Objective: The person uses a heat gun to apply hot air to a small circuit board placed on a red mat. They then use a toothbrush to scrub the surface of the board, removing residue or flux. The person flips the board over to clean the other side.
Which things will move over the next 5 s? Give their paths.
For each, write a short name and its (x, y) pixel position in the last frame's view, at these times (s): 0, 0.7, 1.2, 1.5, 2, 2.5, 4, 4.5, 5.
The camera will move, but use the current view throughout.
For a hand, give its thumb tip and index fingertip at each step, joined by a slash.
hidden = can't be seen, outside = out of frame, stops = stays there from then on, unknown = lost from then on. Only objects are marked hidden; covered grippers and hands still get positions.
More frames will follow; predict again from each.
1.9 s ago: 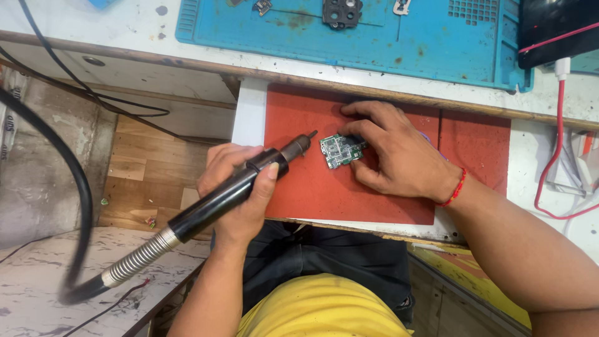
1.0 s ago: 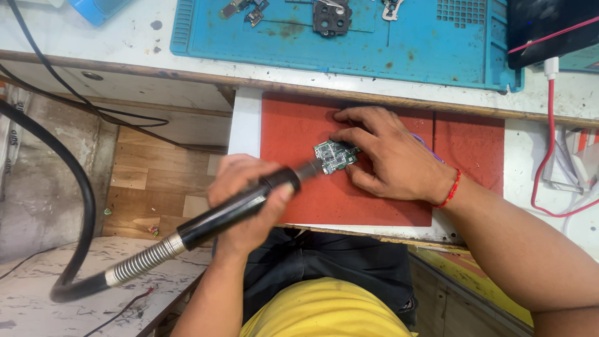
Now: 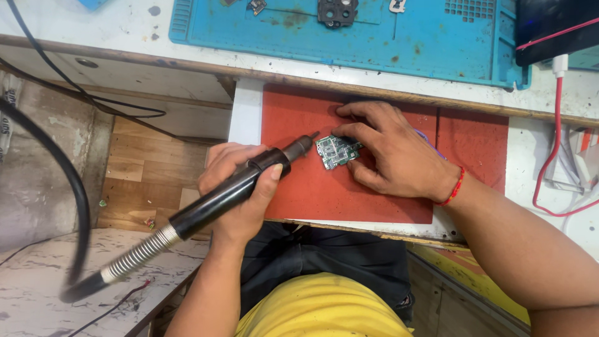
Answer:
black heat gun: (229, 194) (225, 194) (227, 192) (236, 196) (240, 200) (240, 195) (238, 197) (236, 199) (231, 199)
small green circuit board: (339, 150) (338, 151) (332, 149) (329, 148) (327, 147) (326, 150) (323, 150) (328, 147) (335, 141)
left hand: (280, 166)/(264, 154) (277, 167)/(262, 156) (280, 166)/(263, 150) (292, 181)/(282, 161) (298, 188)/(282, 162) (295, 177)/(276, 156) (292, 177)/(274, 158) (294, 180)/(278, 161) (287, 180)/(274, 163)
right hand: (357, 165)/(338, 130) (365, 160)/(345, 123) (356, 153)/(342, 122) (353, 154)/(341, 122) (351, 154)/(339, 122) (352, 154)/(340, 124) (347, 160)/(341, 128) stops

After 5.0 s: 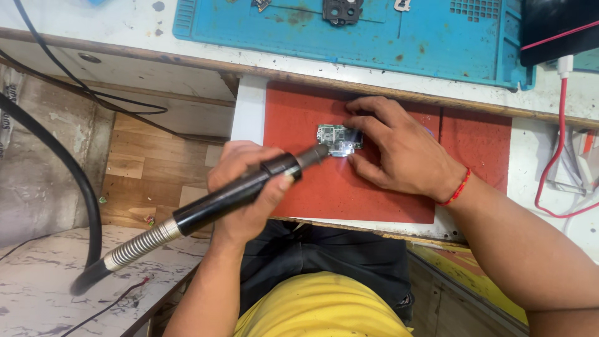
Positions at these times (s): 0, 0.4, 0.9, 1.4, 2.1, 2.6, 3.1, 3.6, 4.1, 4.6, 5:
small green circuit board: (340, 139) (344, 144) (341, 147) (341, 150) (339, 148) (338, 148) (338, 148) (339, 150) (336, 155) stops
left hand: (291, 177)/(279, 160) (290, 173)/(276, 158) (294, 172)/(277, 155) (293, 169)/(277, 151) (293, 165)/(279, 151) (291, 167)/(274, 154) (282, 162)/(269, 154) (285, 171)/(270, 155) (280, 164)/(268, 153) (290, 171)/(277, 157) (291, 172)/(278, 158)
right hand: (354, 160)/(349, 120) (364, 160)/(343, 124) (362, 160)/(342, 124) (363, 162)/(341, 128) (360, 163)/(343, 123) (359, 163)/(343, 124) (359, 162)/(343, 124) (360, 166)/(345, 127) (356, 170)/(341, 135) (355, 173)/(340, 135) (356, 169)/(340, 129)

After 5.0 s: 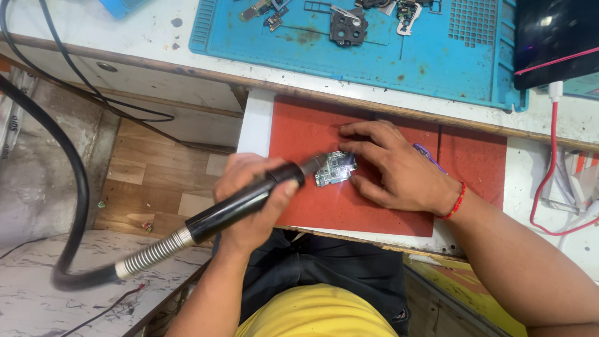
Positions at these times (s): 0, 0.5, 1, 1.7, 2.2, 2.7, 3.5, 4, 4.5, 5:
black heat gun: (244, 202) (232, 203) (233, 198) (232, 203) (231, 203) (225, 202) (233, 205) (231, 205) stops
left hand: (295, 184)/(282, 170) (282, 177)/(269, 167) (283, 177)/(273, 166) (281, 181)/(269, 167) (278, 177)/(267, 167) (272, 174)/(263, 162) (282, 183)/(274, 174) (279, 183)/(273, 177) (281, 189)/(275, 178) (278, 190)/(271, 180)
right hand: (357, 182)/(342, 143) (358, 167)/(350, 139) stops

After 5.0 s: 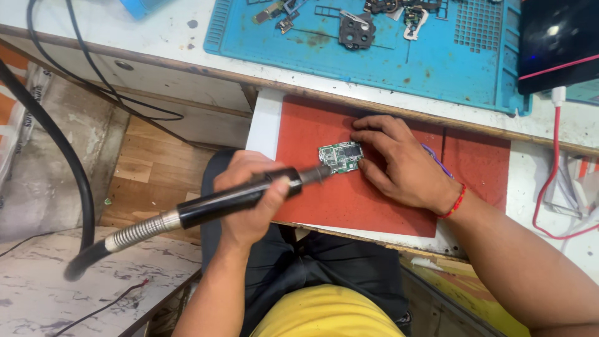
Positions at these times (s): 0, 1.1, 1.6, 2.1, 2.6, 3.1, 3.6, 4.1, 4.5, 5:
black heat gun: (239, 198) (255, 196) (252, 198) (245, 200) (244, 201) (235, 196) (246, 198) (242, 196) (238, 195) (242, 190)
left hand: (288, 184)/(280, 174) (309, 188)/(293, 165) (304, 179)/(287, 161) (294, 174)/(287, 167) (291, 185)/(286, 173) (281, 172)/(274, 164) (296, 185)/(293, 179) (291, 187)/(286, 174) (286, 175)/(274, 161) (291, 172)/(276, 159)
right hand: (364, 165)/(355, 134) (361, 164)/(354, 138) (358, 166)/(352, 138) (359, 160)/(354, 132) (357, 178)/(344, 141) (360, 175)/(349, 141) (358, 174)/(348, 140) (359, 178)/(346, 140) (364, 165)/(351, 138) (358, 164)/(351, 137)

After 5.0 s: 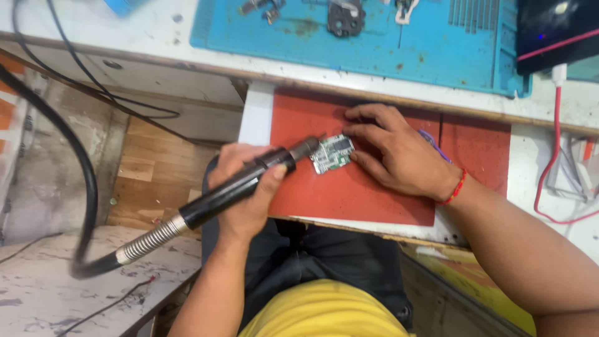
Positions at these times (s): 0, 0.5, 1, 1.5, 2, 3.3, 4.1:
black heat gun: (237, 188) (237, 189) (246, 190) (238, 188) (246, 190) (236, 211) (228, 213)
left hand: (285, 168)/(271, 156) (287, 165)/(268, 150) (298, 172)/(279, 155) (290, 165)/(273, 151) (299, 175)/(281, 155) (287, 202)/(279, 180) (278, 190)/(264, 172)

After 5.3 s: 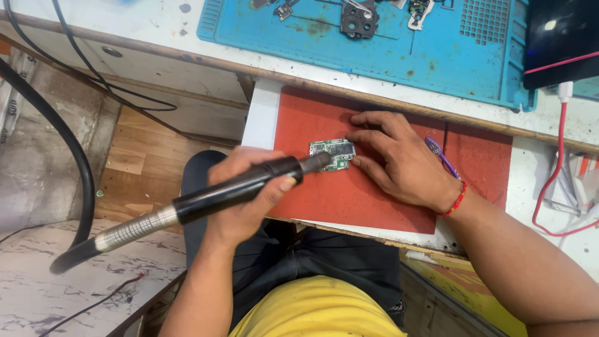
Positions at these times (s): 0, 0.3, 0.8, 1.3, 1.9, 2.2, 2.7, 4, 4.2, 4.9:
black heat gun: (238, 189) (235, 200) (240, 192) (241, 196) (234, 203) (230, 190) (239, 197) (231, 201) (231, 192) (243, 197)
left hand: (291, 179)/(278, 162) (291, 188)/(281, 169) (294, 176)/(273, 155) (295, 182)/(276, 161) (286, 187)/(276, 168) (281, 170)/(263, 155) (292, 191)/(278, 166) (286, 188)/(273, 160) (288, 188)/(278, 165) (300, 201)/(292, 166)
right hand: (356, 162)/(351, 134) (359, 161)/(353, 133) (358, 166)/(349, 140) (361, 165)/(354, 139) (356, 176)/(349, 137) (360, 171)/(350, 137) (359, 170)/(348, 133) (356, 162)/(348, 132) (353, 161)/(346, 133) (360, 161)/(354, 130)

